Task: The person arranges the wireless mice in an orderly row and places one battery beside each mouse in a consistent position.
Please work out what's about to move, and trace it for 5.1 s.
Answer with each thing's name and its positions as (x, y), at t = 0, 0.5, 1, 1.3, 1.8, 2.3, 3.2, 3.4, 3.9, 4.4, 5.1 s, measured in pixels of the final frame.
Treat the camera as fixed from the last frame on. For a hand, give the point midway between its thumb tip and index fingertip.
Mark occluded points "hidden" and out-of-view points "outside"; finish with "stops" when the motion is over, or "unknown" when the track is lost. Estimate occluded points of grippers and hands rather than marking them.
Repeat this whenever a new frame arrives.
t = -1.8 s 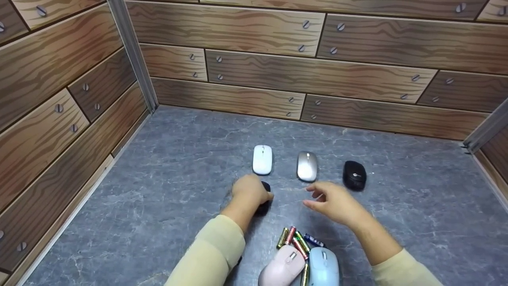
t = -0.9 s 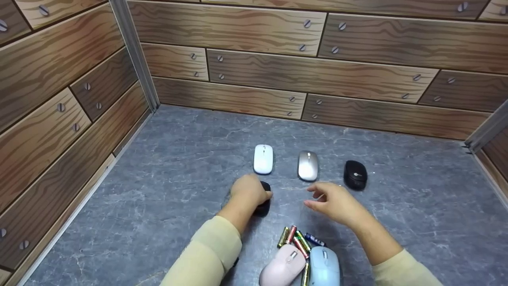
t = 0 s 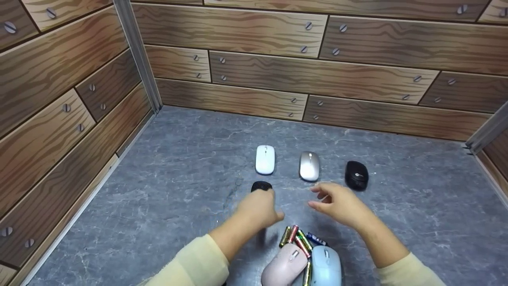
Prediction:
pink wireless mouse: (284, 266) (284, 266) (299, 261) (300, 264) (299, 264) (300, 250) (305, 212) (308, 210) (312, 212) (316, 216) (318, 216)
left hand: (284, 207) (296, 237) (303, 259) (301, 263) (298, 266) (306, 248) (317, 202) stops
right hand: (314, 200) (321, 206) (324, 208) (324, 208) (325, 208) (327, 205) (330, 202) (330, 198) (335, 196) stops

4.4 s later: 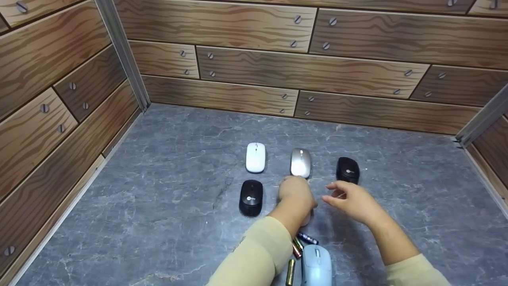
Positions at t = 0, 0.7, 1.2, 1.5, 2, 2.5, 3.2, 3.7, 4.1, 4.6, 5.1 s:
light blue wireless mouse: (317, 266) (317, 266) (317, 266) (317, 266) (317, 266) (317, 266) (315, 268) (322, 264) (327, 265) (329, 267) (333, 262)
left hand: (310, 197) (311, 196) (308, 191) (301, 185) (294, 183) (298, 198) (295, 204) stops
right hand: (329, 195) (328, 196) (326, 195) (325, 196) (325, 201) (323, 228) (315, 257) (328, 267) (333, 271) (334, 270) (338, 261)

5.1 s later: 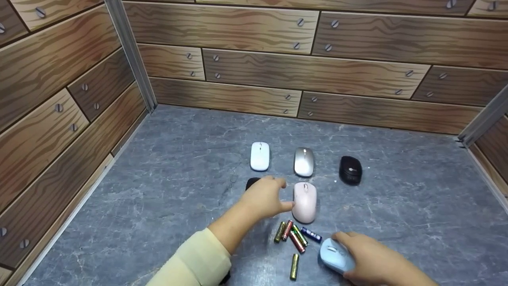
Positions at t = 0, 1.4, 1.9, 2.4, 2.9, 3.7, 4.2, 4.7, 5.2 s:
light blue wireless mouse: (337, 257) (360, 208) (360, 209) (358, 210) (358, 210) (357, 206) stops
left hand: (296, 198) (314, 187) (316, 192) (317, 193) (315, 195) (306, 192) (298, 195) (291, 204) (290, 207)
right hand: (341, 256) (357, 200) (361, 201) (357, 201) (356, 200) (344, 191) (322, 201) (318, 230) (319, 235)

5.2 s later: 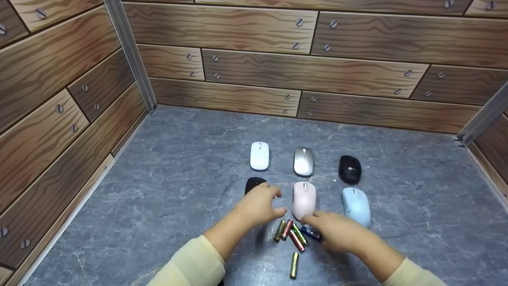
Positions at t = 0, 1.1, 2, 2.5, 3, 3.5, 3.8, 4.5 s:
dark blue battery: (311, 234) (313, 236) (318, 240) (318, 238) (317, 238) (322, 228) (327, 210) (360, 172)
left hand: (290, 206) (289, 206) (288, 207) (289, 208) (290, 208) (292, 204) (297, 197) (311, 178)
right hand: (318, 234) (320, 237) (322, 243) (322, 240) (323, 241) (327, 231) (333, 215) (362, 176)

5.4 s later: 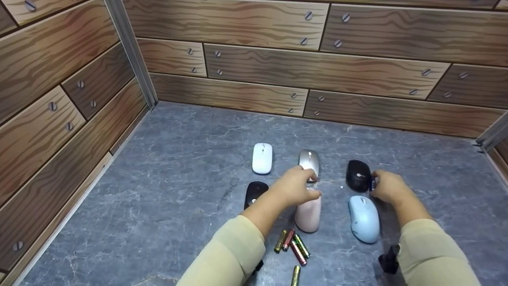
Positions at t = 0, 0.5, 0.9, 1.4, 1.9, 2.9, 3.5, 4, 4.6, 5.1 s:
left hand: (324, 190) (325, 189) (324, 190) (322, 191) (322, 192) (313, 188) (301, 196) (299, 211) (299, 221) (299, 225)

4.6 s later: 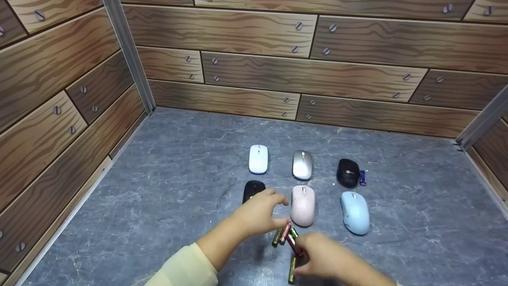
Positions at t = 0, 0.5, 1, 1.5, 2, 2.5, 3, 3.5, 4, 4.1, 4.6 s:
gold and black battery: (292, 270) (292, 269) (289, 270) (293, 263) (300, 242) (323, 198) (322, 177) (317, 178) (316, 174) stops
left hand: (295, 215) (295, 218) (295, 218) (295, 219) (293, 212) (291, 194) (294, 180) (296, 174) stops
right hand: (301, 266) (298, 277) (297, 279) (301, 269) (307, 246) (326, 201) (327, 180) (323, 180) (318, 177) stops

